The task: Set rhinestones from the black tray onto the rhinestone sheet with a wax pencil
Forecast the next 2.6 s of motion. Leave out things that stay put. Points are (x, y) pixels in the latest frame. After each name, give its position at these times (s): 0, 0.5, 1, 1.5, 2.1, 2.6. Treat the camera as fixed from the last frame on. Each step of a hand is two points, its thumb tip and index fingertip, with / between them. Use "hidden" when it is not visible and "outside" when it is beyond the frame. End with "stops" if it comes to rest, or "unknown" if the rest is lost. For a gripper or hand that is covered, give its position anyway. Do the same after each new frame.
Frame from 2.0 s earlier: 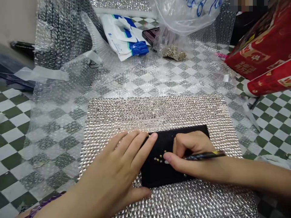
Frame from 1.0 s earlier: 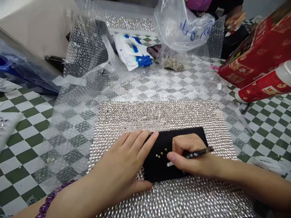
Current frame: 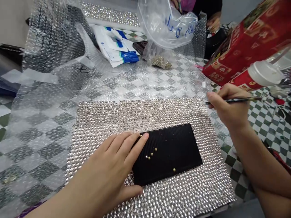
wax pencil: (234, 101) (224, 102) (224, 104) (178, 152) (187, 149) (230, 103)
left hand: (137, 184)/(147, 136) (133, 180)/(147, 138) (135, 180)/(147, 137) (137, 186)/(147, 136) (135, 186)/(146, 135) (140, 178)/(147, 136)
right hand: (205, 92)/(216, 105) (205, 98)/(215, 106) (207, 98)/(217, 109) (150, 150)/(170, 160) (159, 144)/(181, 158) (210, 96)/(218, 107)

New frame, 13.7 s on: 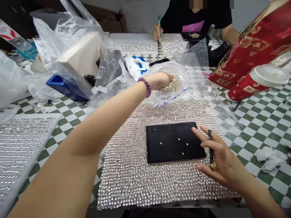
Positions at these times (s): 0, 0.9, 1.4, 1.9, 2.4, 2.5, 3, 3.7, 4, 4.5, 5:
wax pencil: (211, 149) (213, 152) (210, 152) (214, 155) (204, 161) (204, 162) (207, 137) (206, 137) (205, 138) (203, 139) (199, 139)
handful of gold rhinestones: (170, 81) hidden hidden hidden (185, 140) (185, 140) (185, 144) (183, 145) (182, 141) (181, 137) (179, 136)
left hand: (176, 82)/(169, 82) (188, 130)/(182, 140) (183, 140)/(176, 137) (181, 139)/(176, 137) (183, 139)/(177, 137) (183, 140)/(178, 137) (186, 141)/(177, 140) (184, 139)/(174, 139) (183, 141)/(179, 140) (182, 142)/(176, 142) (185, 144)/(173, 143)
right hand: (195, 160)/(198, 151) (197, 163)/(199, 151) (197, 165)/(197, 152) (197, 164)/(203, 157) (200, 168)/(194, 171) (201, 168)/(194, 172) (193, 145)/(199, 152) (191, 143)/(194, 144) (190, 144)/(192, 144) (188, 146)/(189, 144) (184, 149)/(187, 147)

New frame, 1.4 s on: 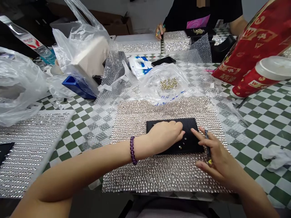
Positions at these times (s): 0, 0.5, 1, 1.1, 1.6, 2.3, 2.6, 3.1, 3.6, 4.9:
wax pencil: (208, 147) (212, 149) (201, 154) (200, 155) (205, 131) (203, 131) (202, 132) (201, 134) (197, 134) (203, 137)
handful of gold rhinestones: hidden hidden (184, 136) (184, 136) (183, 139) (181, 140) (181, 136) (180, 132) (177, 130) (170, 135)
left hand: (182, 136)/(176, 132) (181, 135)/(176, 133) (182, 135)/(176, 132) (183, 135)/(177, 132) (185, 136)/(176, 134) (183, 134)/(173, 134) (181, 136)/(177, 135) (180, 137)/(175, 137) (183, 138)/(171, 138) (161, 158)/(159, 127)
right hand: (195, 159)/(195, 147) (195, 158)/(200, 151) (196, 161)/(191, 164) (197, 161)/(190, 165) (191, 140)/(195, 146) (189, 138)/(191, 138) (188, 139)/(189, 138) (186, 141)/(186, 138) (182, 144)/(185, 141) (189, 145)/(197, 149)

